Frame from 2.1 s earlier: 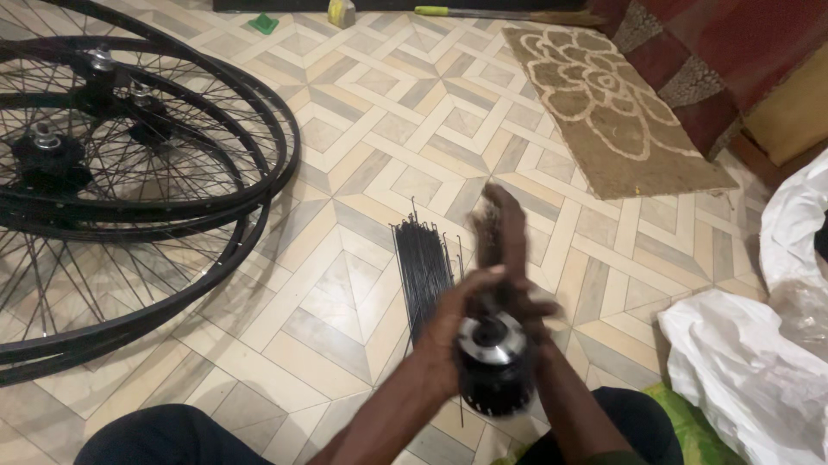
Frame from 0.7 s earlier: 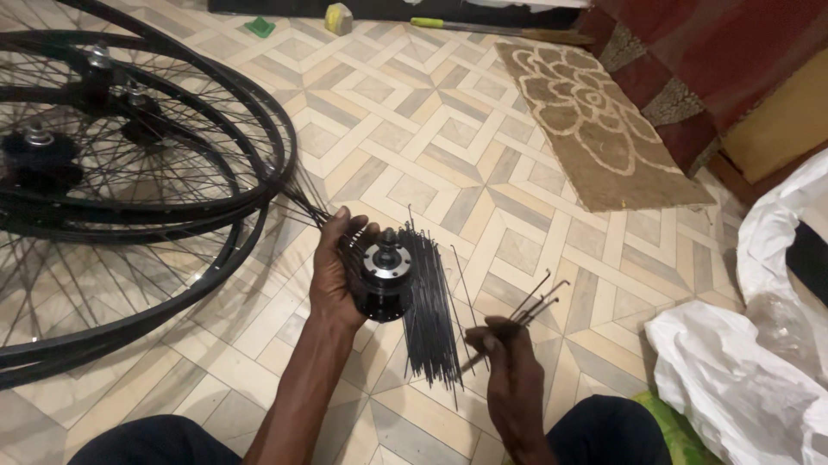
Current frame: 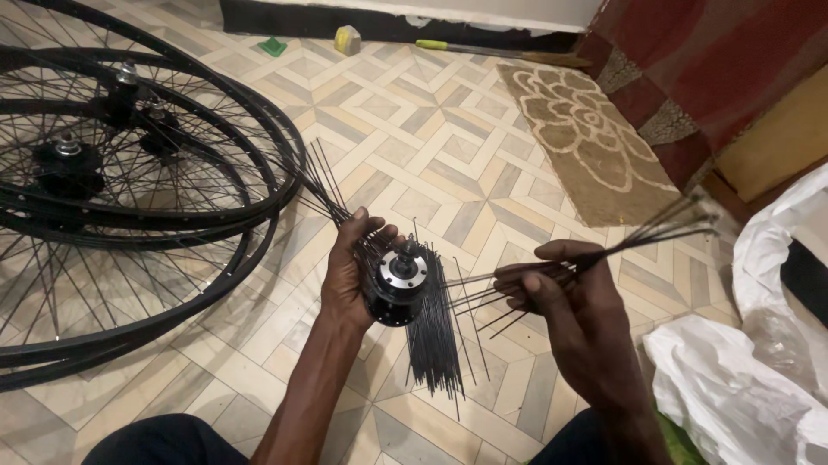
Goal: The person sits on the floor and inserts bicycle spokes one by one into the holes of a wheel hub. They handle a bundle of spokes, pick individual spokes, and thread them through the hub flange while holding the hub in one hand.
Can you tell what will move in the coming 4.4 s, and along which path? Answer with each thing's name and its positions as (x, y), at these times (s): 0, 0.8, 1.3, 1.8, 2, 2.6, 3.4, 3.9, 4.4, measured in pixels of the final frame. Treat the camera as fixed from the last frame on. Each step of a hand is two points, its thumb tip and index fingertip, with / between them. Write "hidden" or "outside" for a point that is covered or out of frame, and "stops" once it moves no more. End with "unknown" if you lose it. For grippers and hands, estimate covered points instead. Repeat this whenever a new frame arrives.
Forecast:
black wheel hub with threaded spokes: (399, 282) (409, 281) (412, 279) (414, 277) (415, 275) (419, 273) (419, 273) (419, 274) (419, 281)
small bunch of black spokes: (582, 264) (580, 260) (577, 262) (565, 260) (560, 262) (579, 269) (572, 268) (483, 285) (622, 235)
right hand: (537, 279)/(543, 258) (534, 272)/(541, 261) (527, 275)/(534, 265) (514, 286)/(520, 276) (515, 288)/(521, 279) (526, 275)/(532, 265) (507, 276)/(515, 266) (480, 315)/(480, 299) (567, 250)/(574, 234)

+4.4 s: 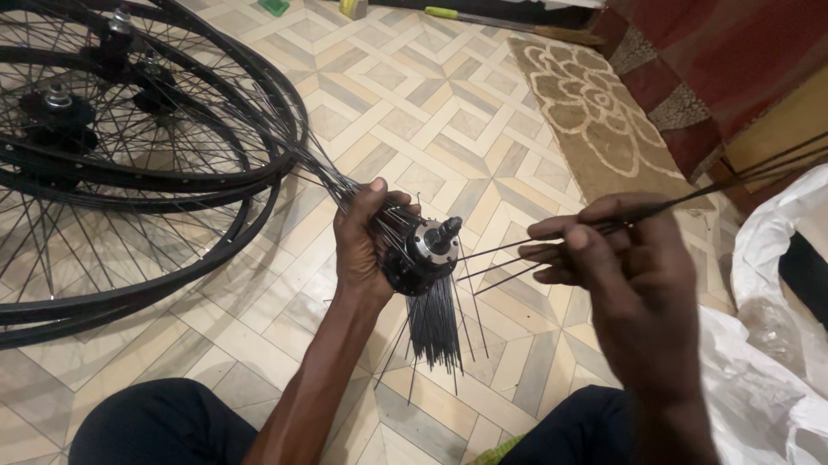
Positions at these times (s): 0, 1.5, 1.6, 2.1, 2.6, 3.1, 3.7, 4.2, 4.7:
black wheel hub with threaded spokes: (424, 256) (436, 264) (434, 265) (434, 263) (436, 267) (413, 265) (411, 262) (418, 263) (424, 267)
small bunch of black spokes: (640, 216) (526, 211) (533, 250) (636, 193) hidden hidden hidden hidden hidden
single black spoke: (474, 298) (474, 298) (474, 298) (474, 298) (474, 298) (470, 294) (523, 259) (571, 213) (521, 221)
left hand: (376, 186)/(382, 192) (397, 192)/(402, 195) (395, 191)/(403, 194) (397, 190)/(402, 193) (398, 191)/(405, 196) (378, 182)/(387, 188) (376, 181)/(384, 192) (385, 183)/(389, 190) (392, 186)/(398, 194)
right hand: (582, 229)/(590, 213) (516, 247)/(511, 245) (539, 223)/(534, 227) (569, 205)/(574, 198) (510, 238)/(513, 217) (471, 300)/(480, 290) (516, 263)/(517, 256) (549, 224)/(563, 207) (514, 225)/(522, 205)

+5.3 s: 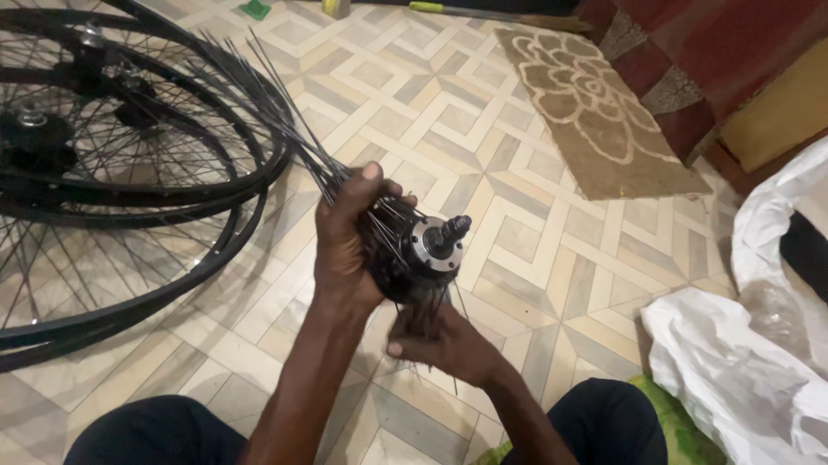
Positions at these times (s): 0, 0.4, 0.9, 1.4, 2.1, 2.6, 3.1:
black wheel hub with threaded spokes: (422, 257) (376, 280) (392, 252) (335, 228) (335, 227) (378, 240) (409, 253)
small bunch of black spokes: hidden hidden hidden hidden (505, 295) (517, 316) (580, 237)
left hand: (371, 173)/(376, 177) (249, 151)/(287, 154) (321, 173)/(324, 181) (241, 156)/(239, 170) (225, 163)/(238, 176) (279, 177)/(297, 192) (318, 177)/(335, 195)
right hand: (394, 343)/(392, 295) (477, 372)/(465, 345) (484, 344)/(493, 306) (433, 282)/(458, 282) (508, 274)/(507, 272) (500, 315)/(493, 305) (535, 248)/(547, 228)

